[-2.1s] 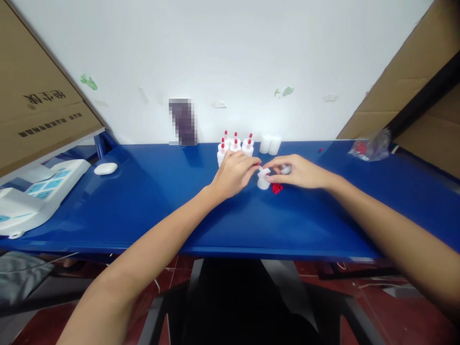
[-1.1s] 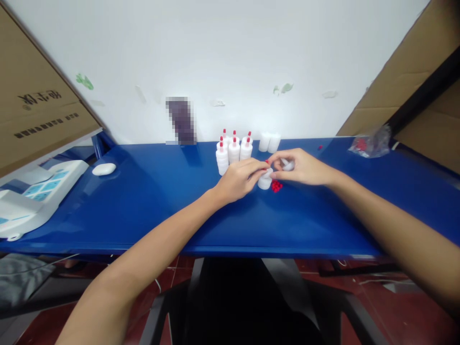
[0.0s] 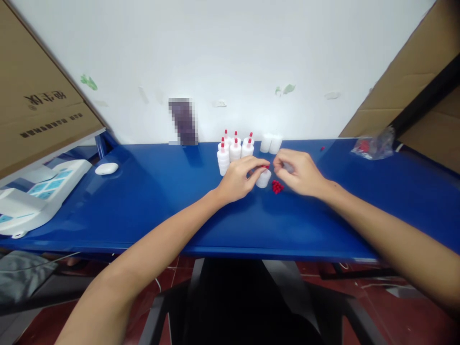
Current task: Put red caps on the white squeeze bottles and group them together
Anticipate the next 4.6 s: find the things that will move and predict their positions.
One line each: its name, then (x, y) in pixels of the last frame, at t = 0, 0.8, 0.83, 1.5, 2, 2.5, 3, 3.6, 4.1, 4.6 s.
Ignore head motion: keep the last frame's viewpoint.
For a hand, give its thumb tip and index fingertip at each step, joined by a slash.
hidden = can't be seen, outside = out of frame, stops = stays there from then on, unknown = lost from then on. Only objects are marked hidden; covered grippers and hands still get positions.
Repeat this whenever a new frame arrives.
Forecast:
white nozzle lid: hidden (290, 154) (290, 154) (296, 154) (286, 174) hidden hidden (288, 163) (278, 158) (266, 169)
left hand: (266, 169)/(271, 167) (265, 166)/(270, 163) (265, 167)/(270, 164) (267, 168)/(272, 165) (275, 174)/(283, 170) (277, 179)/(291, 178) (279, 177)/(287, 174) (262, 163)/(266, 154) stops
right hand: (278, 170)/(279, 171) (283, 151)/(287, 141) (283, 150)/(287, 141) (281, 156)/(283, 145) (273, 176)/(277, 180) (272, 180)/(280, 188) (273, 175)/(275, 186) (284, 160)/(284, 171) (270, 163)/(269, 157) (269, 168)/(265, 158)

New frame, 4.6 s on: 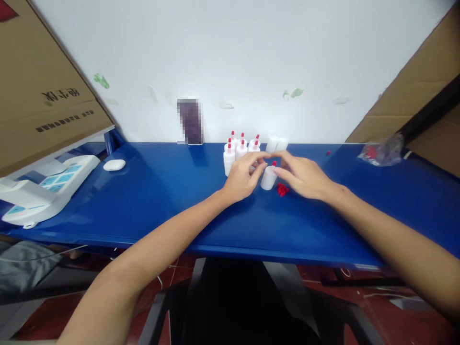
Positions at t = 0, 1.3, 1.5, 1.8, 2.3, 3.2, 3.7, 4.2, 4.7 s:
white squeeze bottle (stacked nozzle lids): (269, 178) (269, 178) (269, 178) (269, 178) (269, 178) (272, 171) (272, 170) (263, 165) (247, 160)
white nozzle lid: hidden (287, 158) (286, 161) (286, 166) (287, 155) (276, 165) (274, 164) (267, 160) (248, 155)
left hand: (265, 165)/(271, 158) (272, 165)/(274, 151) (271, 166)/(279, 158) (271, 164)/(279, 158) (270, 170)/(272, 165) (278, 194)/(278, 192) (276, 194)/(276, 190) (273, 188)/(269, 186) (265, 178)/(255, 177)
right hand: (274, 170)/(270, 160) (285, 156)/(283, 151) (283, 162)/(279, 154) (283, 165)/(273, 159) (284, 156)/(281, 153) (279, 171)/(274, 162) (278, 171)/(273, 154) (291, 154)/(294, 146) (296, 149)/(304, 147)

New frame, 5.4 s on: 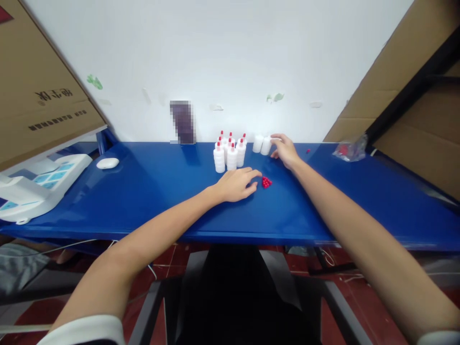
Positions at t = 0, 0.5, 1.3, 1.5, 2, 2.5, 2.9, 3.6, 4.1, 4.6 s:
white squeeze bottle (stacked nozzle lids): (266, 146) (263, 149) (265, 150) (268, 150) (265, 152) (263, 146) (259, 141) (259, 144) (257, 139) (252, 125)
left hand: (256, 182)/(261, 177) (255, 184)/(265, 175) (256, 184)/(266, 174) (259, 184)/(268, 176) (259, 177)/(256, 186) (264, 191)/(270, 177) (264, 192)/(269, 181) (263, 192)/(265, 180) (250, 189)/(261, 185) (243, 195)/(254, 190)
right hand: (271, 141)/(270, 138) (269, 142)/(268, 146) (264, 146)/(265, 146) (268, 147)/(266, 143) (263, 146)/(259, 149) (261, 145)/(256, 150) (261, 146)/(258, 151) (258, 151)/(256, 149) (260, 151)/(258, 151) (262, 155)/(260, 157)

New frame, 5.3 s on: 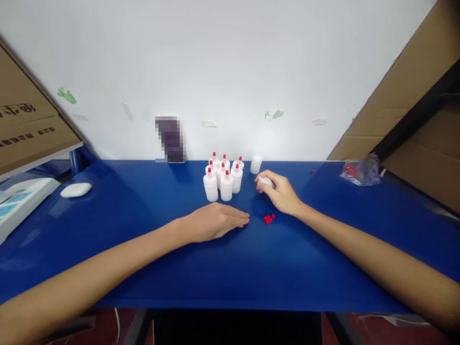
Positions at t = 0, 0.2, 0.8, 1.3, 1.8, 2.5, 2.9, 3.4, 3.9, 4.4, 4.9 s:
white squeeze bottle (stacked nozzle lids): (265, 183) (265, 183) (264, 185) (263, 185) (262, 187) (268, 191) (265, 196) (262, 197) (264, 198) (265, 195) (268, 193)
left hand: (239, 225)/(251, 226) (243, 224)/(251, 224) (247, 228)/(250, 226) (248, 229)/(250, 224) (247, 232)/(250, 223) (246, 231)/(250, 226) (246, 231)/(249, 227) (234, 226)/(248, 227) (234, 227)/(246, 228) (245, 231)/(246, 216) (238, 229)/(232, 217)
right hand: (260, 184)/(257, 183) (260, 183)/(258, 183) (256, 185)/(255, 184) (255, 186)/(254, 185) (256, 187)/(253, 186) (261, 190)/(256, 188) (258, 195)/(254, 194) (256, 198)/(253, 197) (258, 198)/(253, 198) (259, 194)/(255, 194) (260, 192)/(257, 193)

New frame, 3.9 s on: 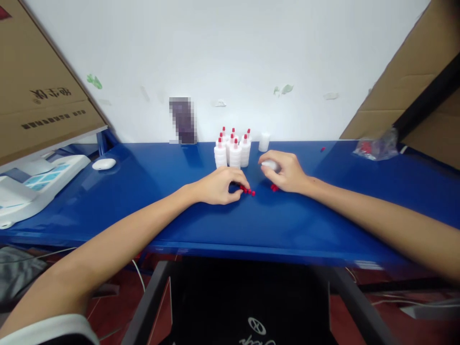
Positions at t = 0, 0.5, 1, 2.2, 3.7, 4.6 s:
white squeeze bottle (stacked nozzle lids): (270, 167) (271, 164) (273, 162) (275, 158) (257, 182) (262, 189)
left hand: (241, 192)/(252, 195) (251, 197)/(252, 186) (245, 196)/(238, 187) (242, 195)/(239, 190) (249, 184)/(233, 191) (252, 199)/(236, 197)
right hand: (263, 167)/(260, 167) (265, 163)/(261, 164) (266, 161)/(263, 163) (267, 158)/(266, 160) (254, 181)/(251, 182) (248, 189)/(259, 194)

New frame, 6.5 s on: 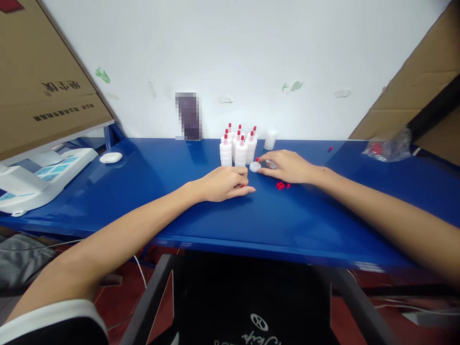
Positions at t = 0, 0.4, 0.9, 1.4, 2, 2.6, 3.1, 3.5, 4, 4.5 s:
white squeeze bottle (stacked nozzle lids): (271, 164) (272, 163) (272, 164) (273, 165) (269, 188) (263, 195) (260, 193) (270, 174) (279, 155) hidden
left hand: (254, 192)/(238, 194) (250, 182)/(237, 186) (246, 179)/(237, 179) (249, 184)/(236, 189) (260, 195)/(244, 190) (261, 201)/(246, 193) (260, 201)/(249, 191) (254, 193)/(234, 191) (253, 199)/(231, 193) (247, 198)/(230, 195)
right hand: (258, 170)/(257, 164) (262, 170)/(257, 163) (258, 170)/(259, 171) (258, 171)/(265, 173) (254, 194)/(251, 179) (246, 202)/(237, 171) (250, 195)/(242, 176) (269, 154)/(270, 163) (272, 156)/(271, 157) (264, 156)/(267, 153)

